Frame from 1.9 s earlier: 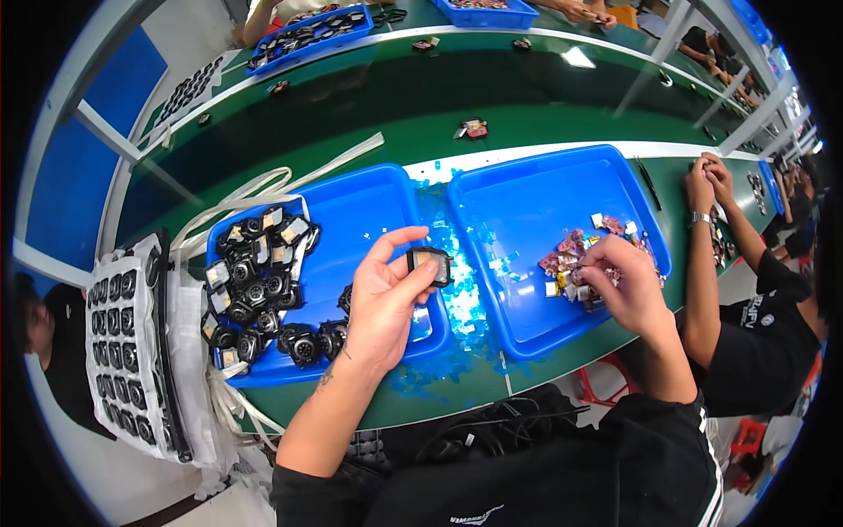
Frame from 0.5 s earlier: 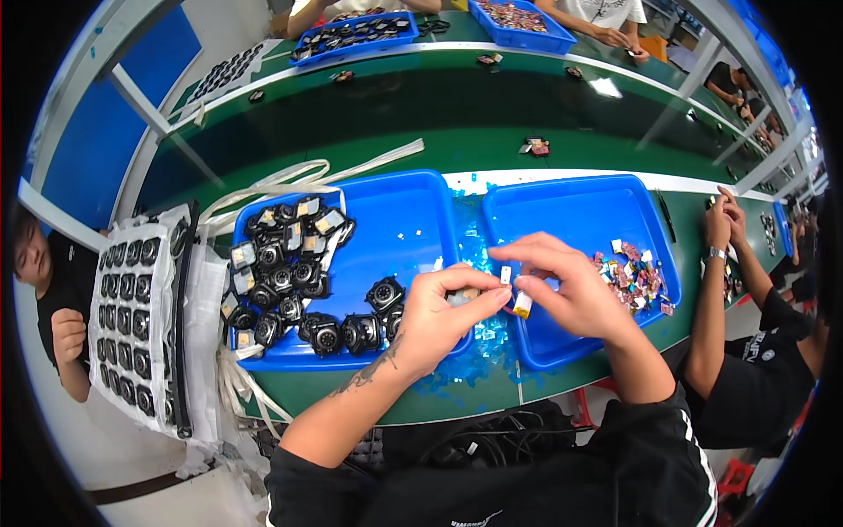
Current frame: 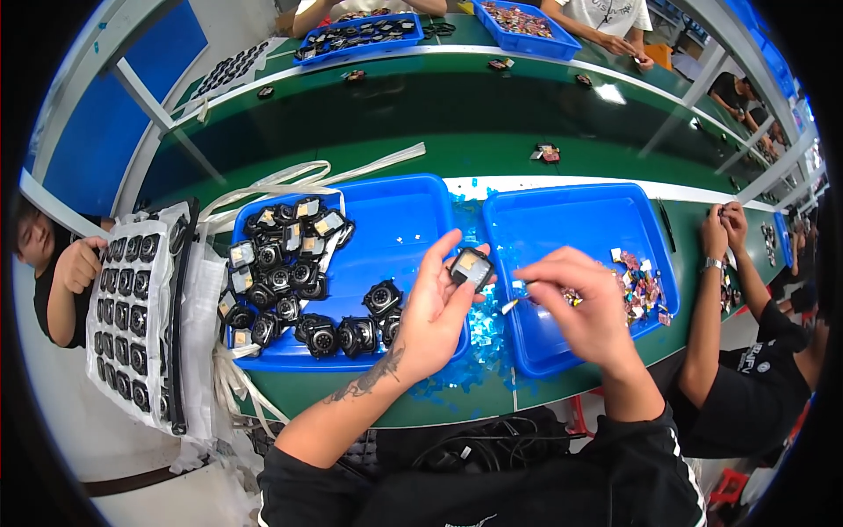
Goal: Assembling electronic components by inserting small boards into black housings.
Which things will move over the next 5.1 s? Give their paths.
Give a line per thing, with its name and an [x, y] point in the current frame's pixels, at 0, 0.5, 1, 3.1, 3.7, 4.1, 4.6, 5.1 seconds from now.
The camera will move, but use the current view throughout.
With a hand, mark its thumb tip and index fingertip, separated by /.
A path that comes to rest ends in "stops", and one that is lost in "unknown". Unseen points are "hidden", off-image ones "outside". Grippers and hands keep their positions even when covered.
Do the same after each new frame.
black watch housing: [470, 269] [502, 278] [498, 278] [503, 291] [477, 246] [502, 152] [539, 150] [539, 150]
red circuit board with battery: [515, 295] [505, 304] [499, 307] [506, 306] [475, 254] [497, 149] [536, 147] [536, 147]
black watch housing: [382, 298] [382, 298] [382, 298] [382, 298] [382, 298] [418, 288] [471, 273] [429, 266]
left hand: [473, 286]/[461, 235] [490, 306]/[497, 260] [491, 305]/[496, 256] [493, 310]/[505, 271] [458, 273]/[453, 216] [406, 305]/[388, 272] [444, 249]/[470, 249] [422, 255]/[423, 248]
right hand: [534, 288]/[523, 276] [508, 295]/[507, 285] [508, 291]/[506, 283] [507, 302]/[528, 278] [490, 245]/[495, 205] [506, 152]/[520, 141] [542, 330]/[544, 295] [599, 270]/[605, 261]

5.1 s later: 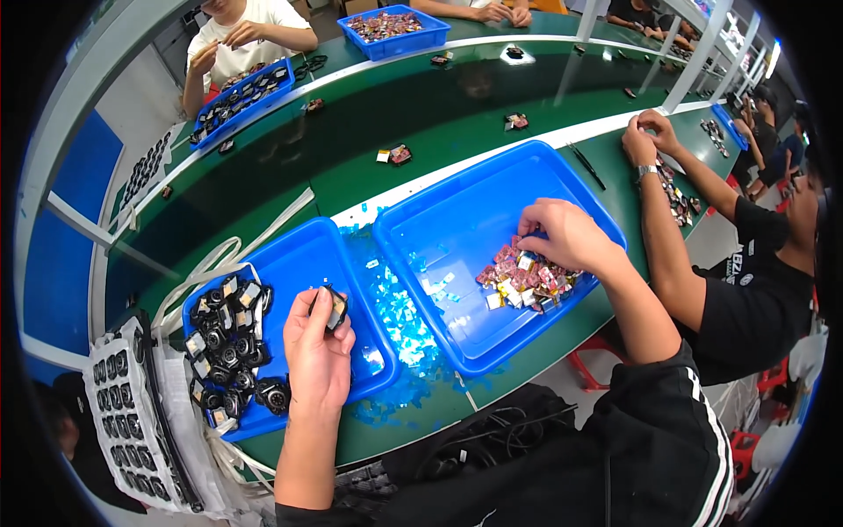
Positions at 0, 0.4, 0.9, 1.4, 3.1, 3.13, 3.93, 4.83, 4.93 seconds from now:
black watch housing: [333, 308] [351, 310] [393, 323] [372, 318] [395, 299] [395, 299] [411, 314] [385, 317] [397, 321]
red circuit board with battery: [524, 245] [479, 241] [408, 334] [394, 320] [389, 335] [389, 335] [401, 344] [401, 334] [406, 336]
left hand: [325, 301]/[326, 292] [354, 299]/[355, 289] [431, 341]/[431, 329] [408, 323]/[411, 307] [404, 323]/[395, 284] [405, 324]/[396, 285] [410, 335]/[406, 298] [402, 332]/[405, 312] [409, 338]/[412, 318]
right hand: [524, 243]/[528, 232] [518, 248]/[514, 238] [426, 322]/[434, 308] [423, 320]/[433, 313] [417, 312]/[414, 302] [417, 312]/[414, 302] [429, 314]/[445, 300] [439, 321]/[430, 311] [440, 323]/[436, 312]

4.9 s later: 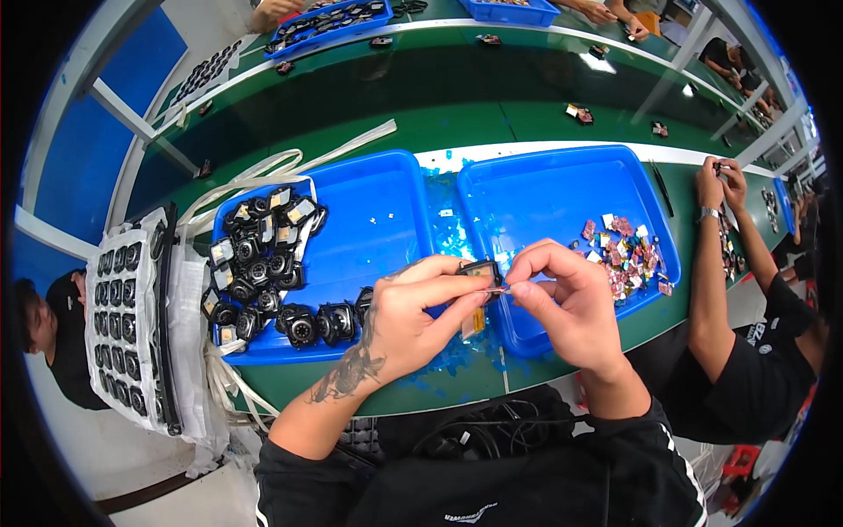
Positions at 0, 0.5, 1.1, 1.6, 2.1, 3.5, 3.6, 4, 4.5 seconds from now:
black watch housing: [479, 274] [480, 262] [460, 235] [541, 123] stops
red circuit board with battery: [493, 292] [484, 282] [451, 250] [539, 119] stops
black watch housing: [365, 306] [365, 306] [377, 308] [386, 309] [491, 275] [449, 267] [443, 268] [442, 280] [492, 368]
red circuit board with battery: hidden hidden hidden hidden hidden [514, 268] [514, 274] [505, 296] [515, 301]
left hand: [471, 298]/[483, 278] [481, 295]/[487, 255] [447, 268]/[415, 199] [381, 322]/[375, 297] [490, 295]/[496, 267] [486, 295]/[486, 276] [484, 292]/[481, 279] [488, 304]/[482, 286] [490, 345]/[499, 340]
right hand: [512, 291]/[512, 278] [500, 286]/[517, 259] [481, 238]/[486, 198] [509, 113]/[519, 104] [501, 246]/[492, 244] [524, 275]/[533, 263] [517, 287]/[521, 260] [508, 303]/[498, 271] [529, 288]/[523, 277]

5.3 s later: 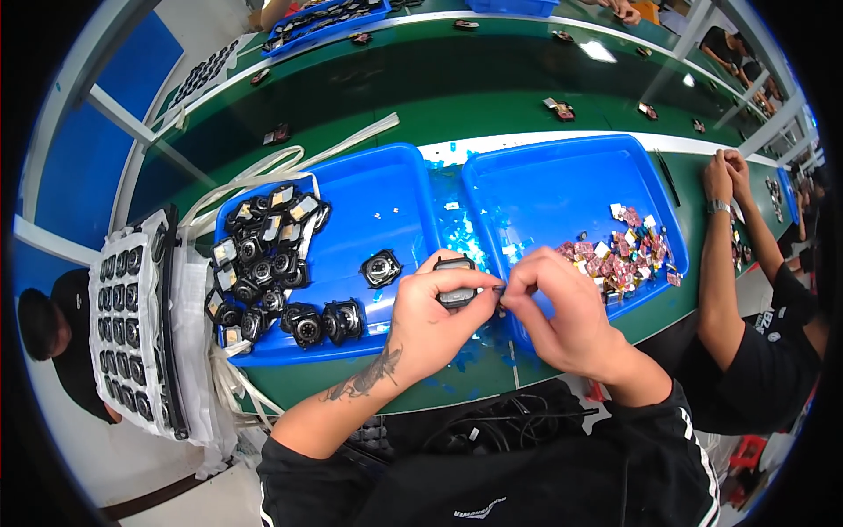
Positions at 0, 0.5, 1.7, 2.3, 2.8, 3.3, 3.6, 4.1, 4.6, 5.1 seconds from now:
black watch housing: [454, 282] [452, 282] [440, 254] [479, 266] [491, 261] [501, 268] [501, 269] [510, 279] [483, 257] [487, 275]
red circuit board with battery: [501, 296] [498, 298] [470, 296] [502, 296] [490, 298] [499, 308] [497, 310] [499, 315] [488, 283] [507, 293]
left hand: [494, 298]/[495, 284] [494, 295]/[494, 282] [454, 268]/[447, 218] [489, 277]/[499, 243] [485, 291]/[488, 239] [486, 303]/[490, 246] [485, 303]/[492, 248] [484, 307]/[490, 256] [465, 283]/[457, 229] [487, 297]/[500, 273]
right hand: [511, 298]/[514, 289] [509, 273]/[515, 263] [499, 271]/[499, 261] [504, 260]/[504, 239] [502, 273]/[503, 260] [506, 287]/[508, 278] [504, 286]/[506, 277] [501, 290]/[538, 289] [494, 297]/[504, 272] [527, 294]/[522, 279]

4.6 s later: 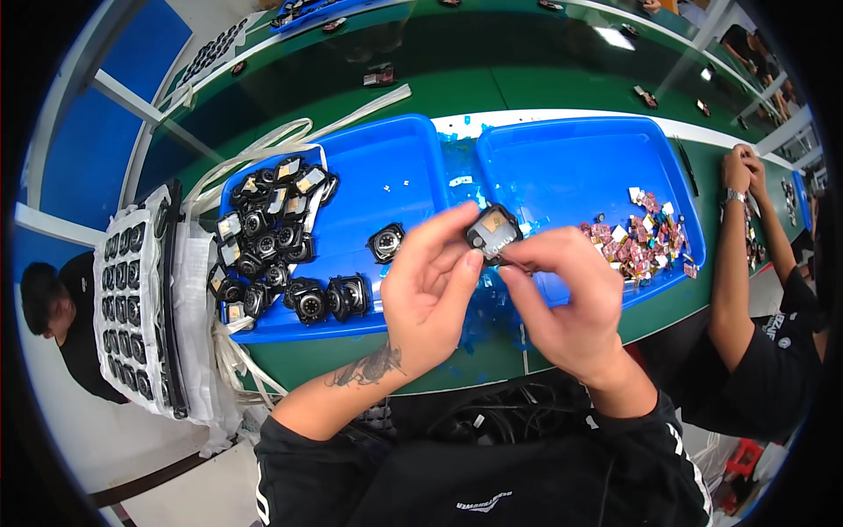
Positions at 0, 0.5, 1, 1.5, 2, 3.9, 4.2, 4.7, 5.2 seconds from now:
black watch housing: [493, 232] [496, 253] [508, 273] [493, 235] [498, 236] [553, 73] stops
red circuit board with battery: [498, 261] [516, 273] [510, 267] [496, 251] [498, 250] [549, 68] stops
black watch housing: [386, 242] [386, 242] [386, 242] [386, 242] [386, 242] [474, 226] [474, 244] [475, 247] [464, 241]
red circuit board with battery: hidden hidden hidden hidden hidden [531, 276] [520, 276] [517, 276] [488, 274]
left hand: [474, 262]/[466, 204] [496, 278]/[511, 253] [505, 281]/[510, 262] [496, 272]/[500, 223] [496, 268]/[504, 225] [499, 266]/[507, 239] [509, 287]/[510, 272] [501, 283]/[502, 268] [495, 282]/[495, 267]
right hand: [504, 278]/[515, 251] [539, 276]/[534, 259] [539, 266]/[541, 257] [521, 255]/[533, 227] [514, 256]/[533, 232] [569, 255]/[563, 238] [532, 273]/[528, 260] [516, 267]/[513, 274] [522, 255]/[515, 263]

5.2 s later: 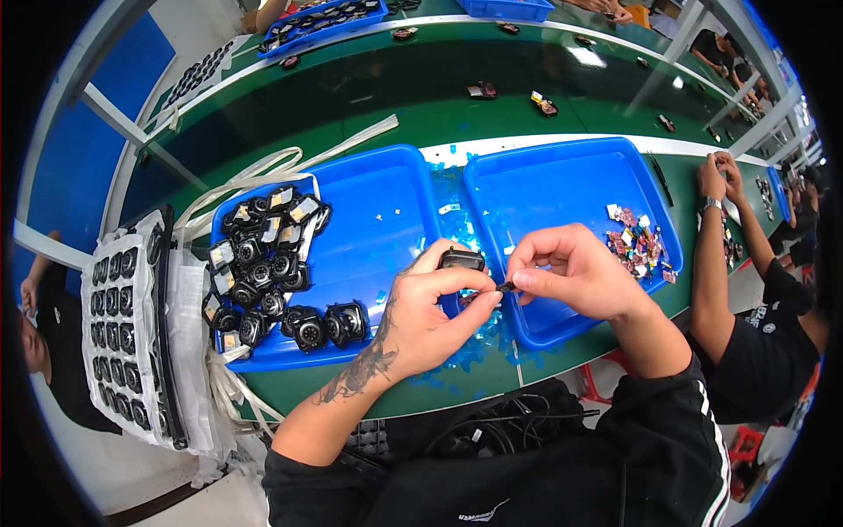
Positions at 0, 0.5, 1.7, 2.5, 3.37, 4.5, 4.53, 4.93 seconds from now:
black watch housing: [461, 263] [455, 266] [468, 264] [480, 251] [490, 257] [477, 257] [477, 257] [484, 262]
red circuit board with battery: [485, 294] [494, 278] [485, 291] [493, 284] [492, 300] [505, 280] [506, 280] [509, 287]
left hand: [491, 300]/[490, 286] [484, 287]/[486, 275] [476, 282]/[457, 254] [472, 267]/[476, 233] [481, 287]/[486, 241] [488, 287]/[497, 259] [488, 288]/[496, 260] [487, 288]/[491, 270]
right hand: [515, 273]/[509, 282] [502, 245]/[504, 256] [493, 277]/[484, 267] [500, 269]/[491, 250] [499, 275]/[515, 267] [522, 274]/[517, 261] [523, 274]/[518, 262] [525, 292]/[527, 284]

